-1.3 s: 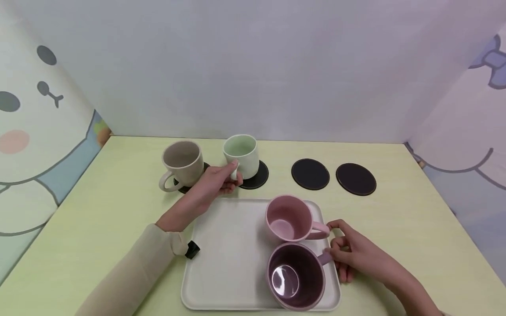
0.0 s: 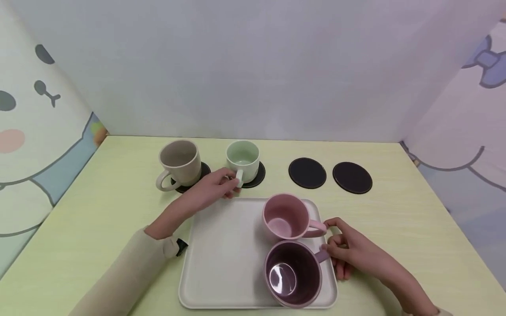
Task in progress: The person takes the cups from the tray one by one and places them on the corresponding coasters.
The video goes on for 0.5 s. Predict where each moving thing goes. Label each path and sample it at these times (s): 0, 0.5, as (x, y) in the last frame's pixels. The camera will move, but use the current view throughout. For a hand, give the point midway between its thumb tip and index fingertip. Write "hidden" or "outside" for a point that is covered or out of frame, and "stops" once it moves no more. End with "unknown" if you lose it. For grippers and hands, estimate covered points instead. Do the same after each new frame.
left hand: (238, 184) (224, 237)

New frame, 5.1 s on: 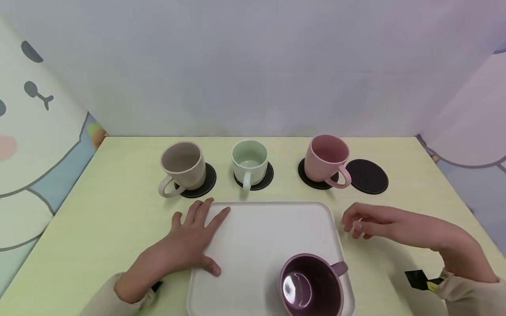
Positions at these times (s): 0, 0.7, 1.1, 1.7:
dark purple mug: (311, 287) (310, 288) (311, 287) (314, 248)
right hand: (355, 227) (343, 285) (351, 282) (351, 248)

